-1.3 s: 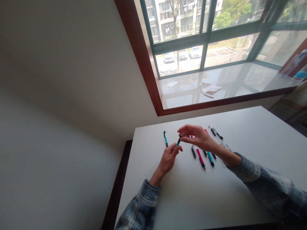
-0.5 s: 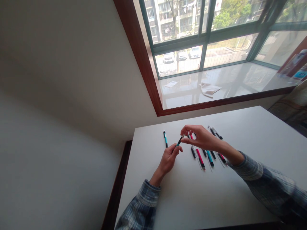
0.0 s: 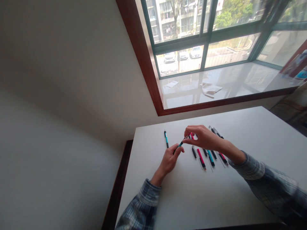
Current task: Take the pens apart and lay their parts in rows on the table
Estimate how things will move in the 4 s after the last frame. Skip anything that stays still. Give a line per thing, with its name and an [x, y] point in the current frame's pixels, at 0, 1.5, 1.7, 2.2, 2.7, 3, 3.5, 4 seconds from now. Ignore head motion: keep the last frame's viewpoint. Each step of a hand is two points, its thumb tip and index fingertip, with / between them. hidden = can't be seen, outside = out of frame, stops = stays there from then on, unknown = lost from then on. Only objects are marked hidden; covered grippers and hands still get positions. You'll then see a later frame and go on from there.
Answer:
left hand: [181, 147]/[183, 153] [182, 148]/[181, 157] [182, 148]/[181, 156] [178, 148]/[176, 159] [180, 150]/[178, 162] [180, 149]/[177, 161] [180, 147]/[179, 158] [174, 143]/[179, 142]
right hand: [183, 142]/[185, 140] [185, 146]/[187, 143] [185, 147]/[184, 142] [185, 145]/[175, 137] [181, 148]/[185, 147] [181, 147]/[181, 146] [179, 143]/[179, 145] [184, 133]/[183, 134]

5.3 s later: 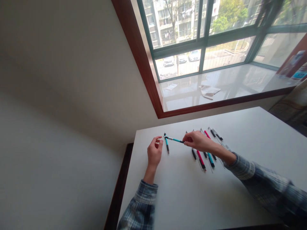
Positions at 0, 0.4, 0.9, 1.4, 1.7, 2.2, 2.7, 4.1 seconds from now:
teal pen with black grip: [176, 140] [175, 140] [169, 144] [170, 147] [171, 148] [171, 148] [169, 143] [169, 140]
left hand: [163, 140]/[163, 138] [169, 146]/[168, 140] [168, 148]/[168, 143] [168, 153]/[169, 147] [168, 155]/[169, 148] [169, 154]/[170, 147] [168, 147]/[168, 141] [164, 140]/[166, 135]
right hand: [184, 143]/[183, 144] [181, 144]/[178, 140] [171, 151]/[171, 145] [173, 157]/[172, 152] [173, 160]/[171, 154] [173, 160]/[171, 154] [171, 153]/[168, 148] [176, 139]/[173, 135]

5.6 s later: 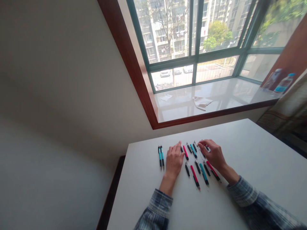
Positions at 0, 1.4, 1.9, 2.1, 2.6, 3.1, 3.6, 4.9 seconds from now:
black pen grip section: [182, 149] [179, 160] [182, 159] stops
left hand: [184, 152]/[182, 140] [186, 158]/[183, 152] [188, 157]/[184, 150] [188, 158]/[185, 151] stops
right hand: [200, 144]/[199, 145] [191, 154]/[189, 154] [190, 155]/[188, 155] [191, 156]/[188, 155] [190, 155]/[189, 155] [191, 156]/[189, 155] [191, 156]/[189, 156] [191, 157]/[191, 157]

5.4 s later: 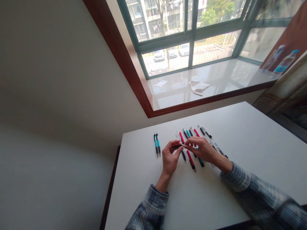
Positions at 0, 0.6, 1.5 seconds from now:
left hand: [184, 147]/[181, 141] [179, 147]/[182, 145] [180, 148]/[182, 149]
right hand: [185, 147]/[186, 148] [186, 145]/[187, 147] [191, 145]/[199, 147]

